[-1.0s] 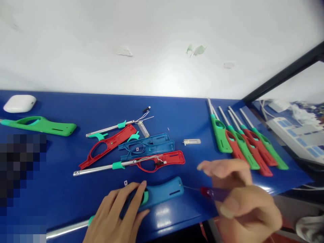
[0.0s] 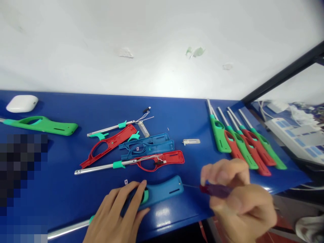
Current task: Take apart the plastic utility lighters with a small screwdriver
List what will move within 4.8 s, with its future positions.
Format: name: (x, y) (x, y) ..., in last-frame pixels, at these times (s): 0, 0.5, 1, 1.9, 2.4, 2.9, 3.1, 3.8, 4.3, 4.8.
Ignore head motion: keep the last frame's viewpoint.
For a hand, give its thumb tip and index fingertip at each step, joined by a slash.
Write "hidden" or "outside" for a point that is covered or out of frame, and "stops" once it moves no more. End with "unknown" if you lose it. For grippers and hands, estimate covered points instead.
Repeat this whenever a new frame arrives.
small screwdriver with dark red handle: (213, 190) (200, 195) hidden hidden (206, 196) (202, 197) (201, 196) (199, 195) (184, 195) (189, 192)
blue lighter outer casing: (157, 193) (157, 193) (158, 191) (158, 195) (160, 193) (161, 196) (163, 196) (148, 151) stops
blue casing half with green trigger: hidden hidden hidden hidden hidden hidden (166, 187) (165, 188) (162, 198) (162, 198)
metal lighter nozzle tube with wires: (74, 227) (75, 227) (72, 236) (71, 240) (71, 237) (72, 240) (73, 233) (57, 239) (80, 215) (83, 212)
left hand: (142, 206)/(144, 183) (143, 208)/(145, 185) (143, 209)/(143, 184) (147, 211)/(147, 187) (147, 212)/(143, 185) (146, 211)/(145, 190) (144, 210)/(142, 190) (130, 182)/(140, 168) (135, 183)/(151, 178) (138, 186)/(153, 177)
right hand: (212, 191)/(221, 204) (183, 181)/(193, 197) (198, 187)/(180, 184) (156, 127)/(158, 130) (184, 194)/(180, 169) (176, 205)/(173, 182) (175, 199)/(173, 180) (174, 192)/(174, 177) (170, 188)/(164, 179) (177, 180)/(166, 176)

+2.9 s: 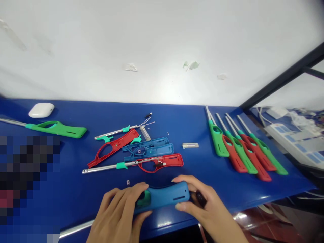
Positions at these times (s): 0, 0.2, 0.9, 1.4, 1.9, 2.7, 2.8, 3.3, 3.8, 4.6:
small screwdriver with dark red handle: (200, 198) (199, 197) (198, 196) (182, 196) (187, 192) (195, 186) (194, 186) (191, 192) (207, 170) hidden
blue lighter outer casing: (161, 197) (163, 197) (149, 153) stops
blue casing half with green trigger: hidden (165, 186) (164, 188) (162, 197) (162, 197) (162, 197) (162, 197) (162, 197) (162, 197) (158, 179)
metal lighter nozzle tube with wires: (81, 227) (82, 221) (71, 224) (88, 207) (90, 206) (82, 217) (83, 216) (86, 212) (80, 217) hidden
clear plastic fuel tank: hidden hidden (162, 184) (163, 182) (163, 182) (170, 173) (168, 175) (163, 182) (187, 156) (187, 156)
left hand: (146, 207)/(146, 188) (145, 206)/(143, 188) (132, 180)/(142, 167) (136, 182)/(151, 178) (139, 186)/(153, 178) (135, 177)/(146, 161) (138, 179)/(149, 164) (142, 181)/(150, 184) (137, 173)/(145, 168) unknown
right hand: (175, 204)/(172, 183) (174, 199)/(172, 181) (174, 193)/(173, 178) (169, 188)/(164, 180) (175, 180)/(166, 177) (182, 173)/(174, 171) (179, 174)/(172, 173) (173, 178)/(165, 180) (194, 158)/(192, 154) (170, 184)/(168, 171)

